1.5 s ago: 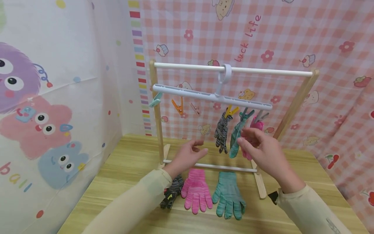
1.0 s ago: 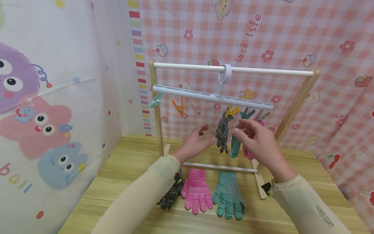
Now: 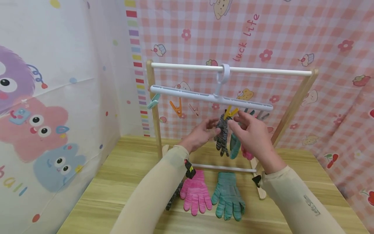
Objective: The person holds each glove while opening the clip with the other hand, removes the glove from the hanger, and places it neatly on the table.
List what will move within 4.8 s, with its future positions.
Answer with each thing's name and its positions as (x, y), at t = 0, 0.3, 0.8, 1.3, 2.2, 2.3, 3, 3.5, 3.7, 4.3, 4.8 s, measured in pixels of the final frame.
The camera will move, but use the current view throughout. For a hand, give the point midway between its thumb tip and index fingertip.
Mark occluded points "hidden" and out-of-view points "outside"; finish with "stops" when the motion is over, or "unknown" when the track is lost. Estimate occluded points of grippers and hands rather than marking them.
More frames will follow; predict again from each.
gray striped glove: (223, 135) (220, 135) (222, 138) (223, 138) (218, 143) (218, 143) (214, 148) (197, 162) (190, 171) (162, 184) (136, 182)
left hand: (217, 123) (217, 127) (217, 131) (218, 131) (215, 136) (214, 136) (209, 139) (193, 153) (185, 160) (158, 171) (134, 169)
right hand: (231, 115) (228, 112) (225, 118) (227, 117) (226, 116) (226, 116) (227, 117) (231, 142) (233, 152) (243, 166) (249, 169)

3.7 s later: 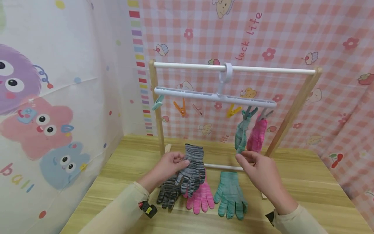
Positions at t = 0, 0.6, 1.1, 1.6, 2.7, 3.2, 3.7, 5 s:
gray striped glove: (192, 170) (165, 182) (139, 181) (141, 179) stops
left hand: (187, 159) (160, 169) (137, 168) (140, 165) (140, 167) (136, 159) (136, 158) (183, 167)
right hand: (235, 152) (245, 166) (251, 169) (253, 170) (254, 171) (253, 171) (253, 172) (253, 166)

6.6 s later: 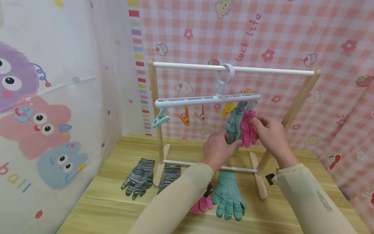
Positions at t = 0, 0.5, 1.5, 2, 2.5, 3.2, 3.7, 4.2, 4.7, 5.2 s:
green glove: (234, 127) (236, 124) (230, 123) (230, 122) (231, 122) (229, 127) (224, 145) (212, 154) (185, 157) (164, 172)
left hand: (232, 137) (235, 136) (228, 128) (227, 130) (226, 131) (224, 140) (220, 144) (211, 147) (184, 150) (164, 166)
right hand: (248, 118) (243, 113) (236, 101) (232, 107) (235, 106) (233, 106) (236, 106) (237, 104) (241, 120) (254, 151)

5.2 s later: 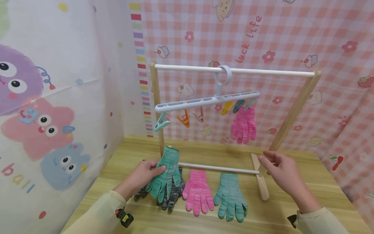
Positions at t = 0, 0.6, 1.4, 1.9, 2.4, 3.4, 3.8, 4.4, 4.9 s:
green glove: (165, 173) (149, 177) (116, 179) (114, 180) (118, 175) (120, 177) (116, 176) stops
left hand: (166, 167) (146, 167) (118, 166) (116, 167) (118, 165) (119, 164) (127, 161) (161, 163) (208, 170)
right hand: (256, 152) (276, 172) (270, 176) (269, 176) (268, 176) (266, 176) (265, 175) (265, 160) (265, 127)

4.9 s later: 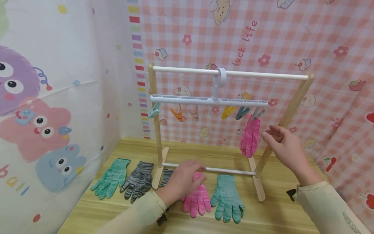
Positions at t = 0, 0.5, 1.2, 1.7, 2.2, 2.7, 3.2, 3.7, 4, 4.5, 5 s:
pink glove: (250, 136) (250, 136) (241, 135) (241, 134) (240, 134) (239, 139) (241, 142) (240, 149) (238, 152) (233, 153) (214, 161)
white clip hanger: (213, 101) (213, 101) (210, 101) (205, 101) stops
left hand: (205, 171) (231, 156) (237, 141) (240, 139) (234, 139) (237, 141) (236, 147) (235, 150) (234, 150) (228, 151) (207, 159)
right hand: (261, 129) (257, 110) (246, 110) (244, 113) (245, 113) (244, 113) (245, 110) (245, 109) (246, 109) (252, 110) (248, 143)

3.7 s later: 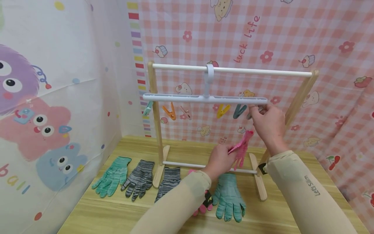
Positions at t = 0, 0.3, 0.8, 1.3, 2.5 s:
pink glove: (241, 148) (239, 151) (234, 152) (214, 160) (132, 214)
left hand: (236, 149) (235, 149) (230, 149) (208, 158) (132, 208)
right hand: (247, 107) (248, 107) (254, 108) (250, 142) (282, 174)

